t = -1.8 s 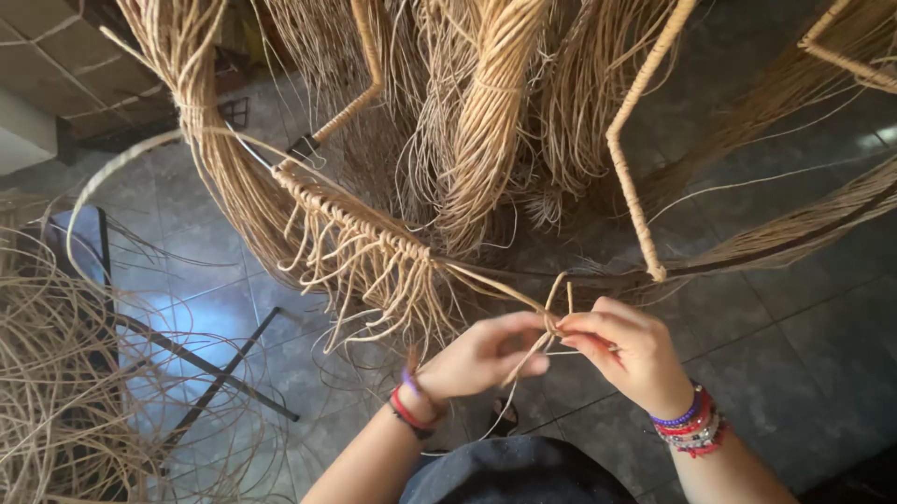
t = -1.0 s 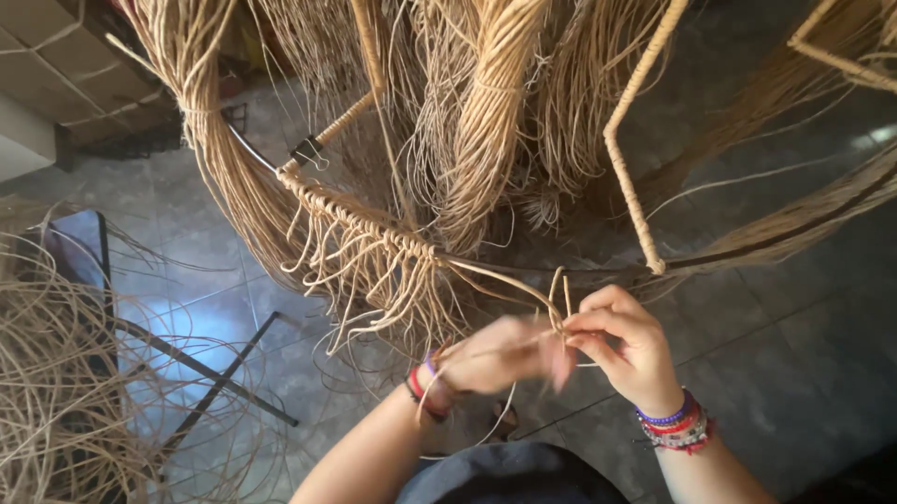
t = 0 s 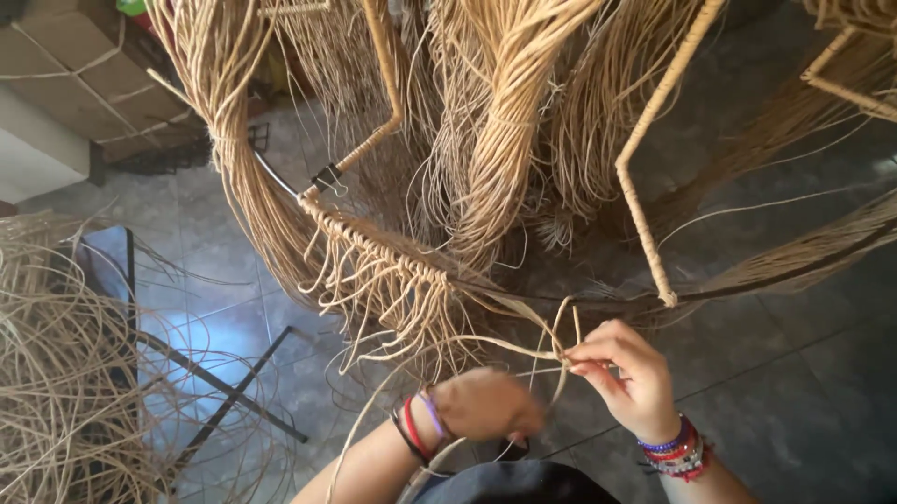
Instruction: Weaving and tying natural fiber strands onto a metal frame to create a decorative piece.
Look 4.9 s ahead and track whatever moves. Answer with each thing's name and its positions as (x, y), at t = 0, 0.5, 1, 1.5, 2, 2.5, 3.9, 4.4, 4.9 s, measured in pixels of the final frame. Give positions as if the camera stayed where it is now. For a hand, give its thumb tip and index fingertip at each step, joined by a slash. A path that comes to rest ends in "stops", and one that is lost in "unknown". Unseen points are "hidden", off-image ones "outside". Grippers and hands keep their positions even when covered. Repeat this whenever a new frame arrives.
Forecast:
tan fiber strand: (558, 354) (546, 347) (501, 346) (507, 315) (526, 306) (511, 320) (470, 288) (413, 302) hidden
metal hoop frame with knotted fringe: (462, 286) (462, 286) (462, 286) (462, 286) (462, 286) (462, 286) (478, 280) (433, 282) hidden
left hand: (524, 431)/(522, 434) (554, 384)/(554, 380) (457, 358)/(499, 362) (441, 216)/(444, 272) (455, 180)/(459, 224) (482, 381)/(486, 413) (449, 351)/(445, 340) (309, 425)/(320, 416) outside
right hand: (576, 364)/(569, 355) (561, 357)/(554, 349) (524, 364)/(521, 360) (524, 358)/(507, 353) (542, 369)/(530, 368) (517, 386)/(498, 364) (548, 293)/(556, 293) (381, 396)/(364, 366) outside/(18, 501)

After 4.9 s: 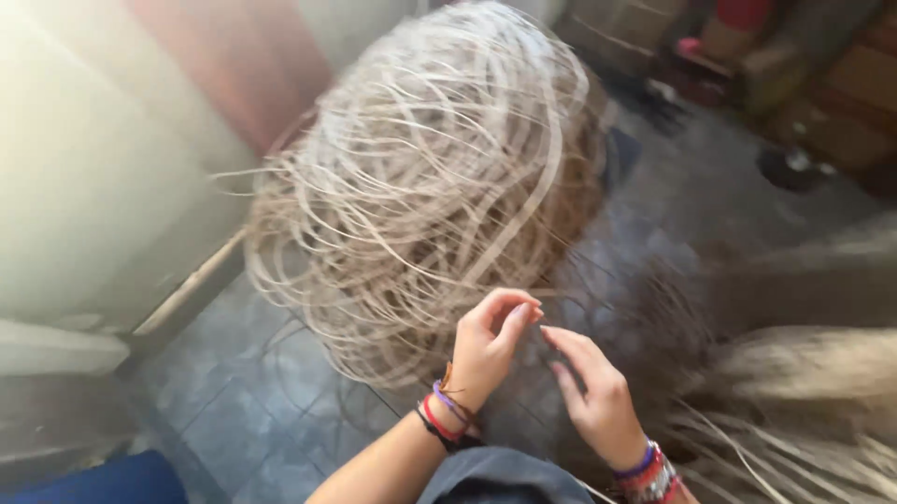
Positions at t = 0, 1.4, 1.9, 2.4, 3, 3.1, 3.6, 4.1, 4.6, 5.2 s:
tan fiber strand: hidden (495, 200) (543, 261) (618, 265) (617, 303) (595, 339) (565, 303) (651, 300) (696, 331) outside
left hand: (530, 307)/(539, 308) (490, 213)/(528, 207) (572, 355)/(566, 378) (550, 330)/(569, 316) (575, 310)/(579, 298) (549, 265)/(566, 245) (557, 352)/(590, 332) (577, 352)/(596, 334) (629, 417)/(612, 432) outside
right hand: (559, 362)/(548, 331) (599, 352)/(579, 346) (599, 344)/(594, 311) (661, 336)/(643, 348) (639, 344)/(625, 369) (626, 373)/(622, 394) (580, 318)/(566, 340) (610, 308)/(592, 329) (727, 376)/(683, 336) outside

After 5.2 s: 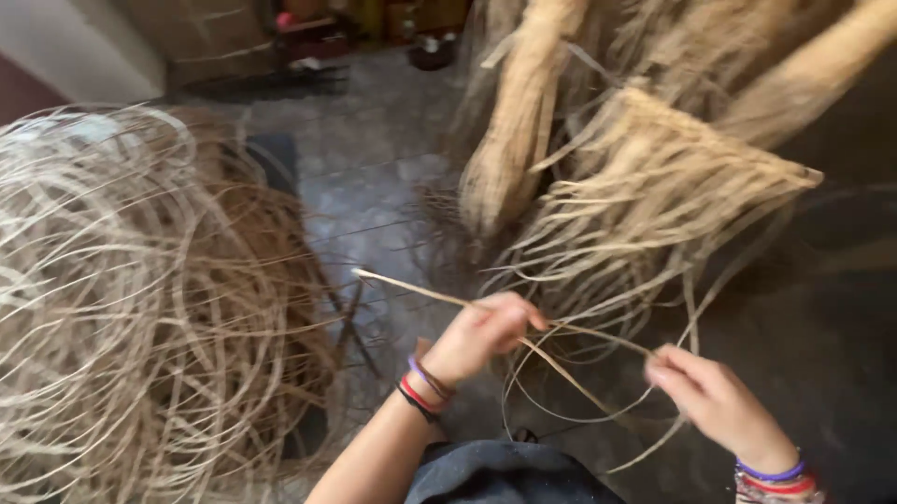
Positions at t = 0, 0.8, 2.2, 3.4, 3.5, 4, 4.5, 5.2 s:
tan fiber strand: (596, 333) (702, 404) (711, 372) (738, 381) (755, 384) (740, 372) (765, 346) (720, 350)
left hand: (524, 313)/(526, 346) (729, 390)/(726, 385) (699, 349)/(692, 353) (726, 358)/(721, 355) (705, 334)/(699, 331) (737, 364)/(738, 359) (682, 299)/(680, 287) (675, 275)/(685, 267)
right hand: (652, 369)/(660, 377) (710, 426)/(704, 428) (729, 404)/(715, 412) (764, 414)/(738, 402) (796, 432)/(766, 421) (760, 414)/(740, 407) (804, 430)/(761, 423) (763, 435)/(724, 434)

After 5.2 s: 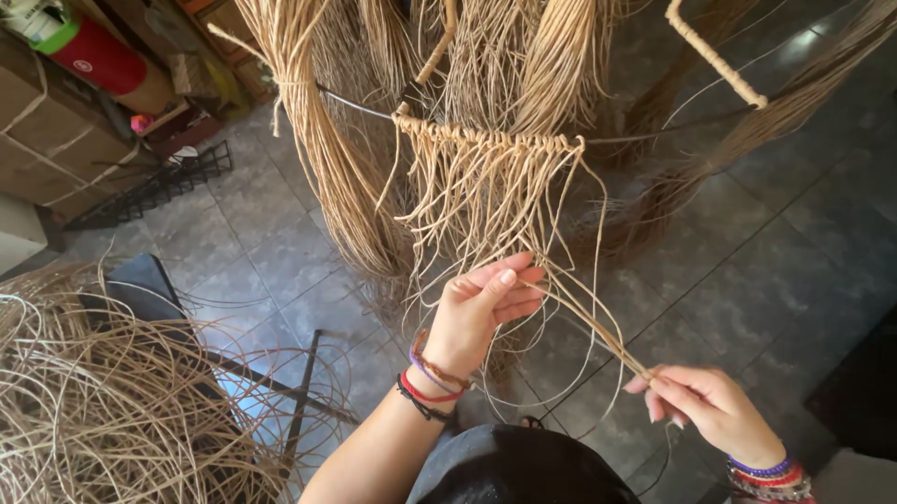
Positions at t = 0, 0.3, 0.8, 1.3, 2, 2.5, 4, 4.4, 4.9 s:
tan fiber strand: (589, 322) (588, 332) (600, 328) (593, 348) (609, 334) (620, 353) (616, 290) (623, 249) (657, 214)
left hand: (512, 274)/(527, 258) (511, 277)/(527, 261) (519, 287)/(537, 267) (521, 291)/(539, 286) (559, 347)/(549, 347) (614, 373)/(602, 348) (630, 309)/(604, 298) (593, 249)/(584, 279) (638, 218)/(642, 244)
right hand: (659, 383)/(630, 393) (664, 389)/(637, 398) (680, 388)/(652, 398) (667, 395)/(646, 409) (667, 363)/(660, 366) (638, 362)/(641, 364) (627, 303)/(633, 302) (682, 261)/(651, 237) (697, 213)/(692, 213)

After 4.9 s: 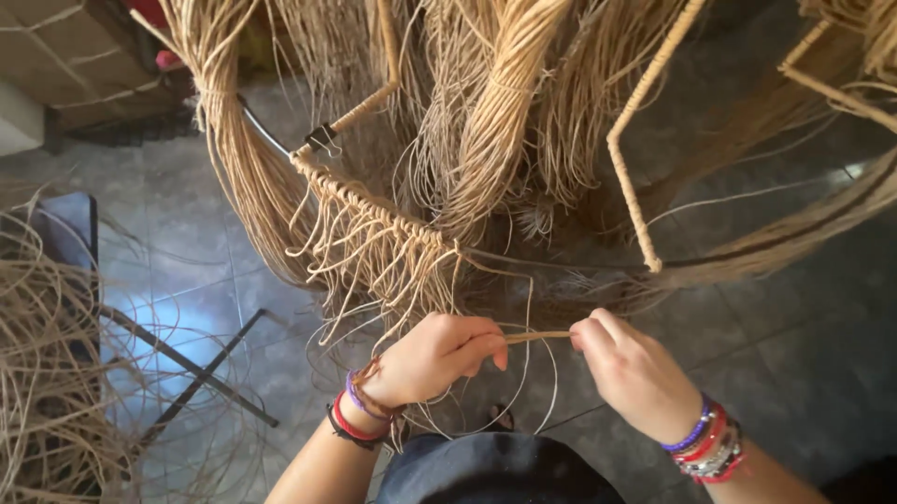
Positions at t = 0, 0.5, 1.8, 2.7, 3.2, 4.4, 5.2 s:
tan fiber strand: (535, 336) (535, 317) (583, 288) (557, 311) (558, 308) (546, 302) (518, 307)
left hand: (499, 339)/(499, 366) (474, 325)/(486, 303) (575, 268)/(572, 265) (542, 346)/(552, 328) (559, 345)/(558, 362) (536, 347)/(538, 342) (494, 319)/(513, 292)
right hand: (586, 345)/(579, 344) (610, 314)/(584, 302) (589, 314)/(592, 297) (563, 321)/(562, 311) (572, 318)/(565, 303) (558, 322)/(548, 297) (515, 320)/(507, 316)

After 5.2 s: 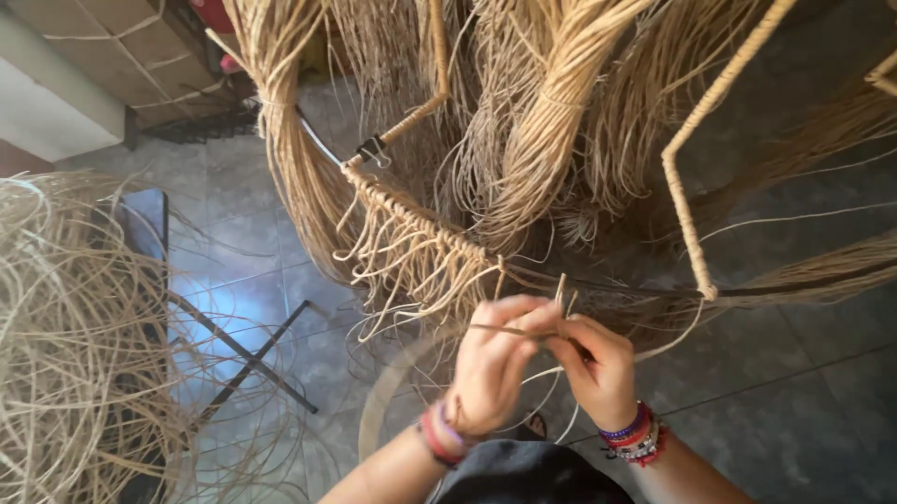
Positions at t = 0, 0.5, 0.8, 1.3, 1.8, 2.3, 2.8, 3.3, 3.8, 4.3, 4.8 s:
tan fiber strand: (555, 325) (553, 307) (561, 302) (558, 294) (543, 290) (511, 284) (496, 266) (502, 270) hidden hidden hidden
metal hoop frame with knotted fringe: (499, 262) (499, 262) (499, 262) (499, 262) (499, 262) (477, 250) (462, 232) (397, 184) (355, 171) (366, 179) (337, 172)
left hand: (529, 336)/(551, 311) (527, 247)/(552, 276) (523, 207)/(542, 248) (500, 178)/(515, 225) (490, 314)/(495, 357) (470, 321)/(469, 355) (492, 328)/(494, 321) (444, 228)/(430, 220) (484, 282)/(485, 253) (451, 242)/(446, 217) (431, 269)/(358, 196)
right hand: (551, 336)/(543, 332) (565, 331)/(561, 325) (569, 332)/(553, 329) (566, 339)/(552, 338) (563, 341)/(567, 316) (561, 287)/(579, 285) (562, 285)/(575, 276) (529, 246)/(528, 281) (551, 257)/(548, 261) (510, 242)/(513, 249) (456, 248)/(465, 231)

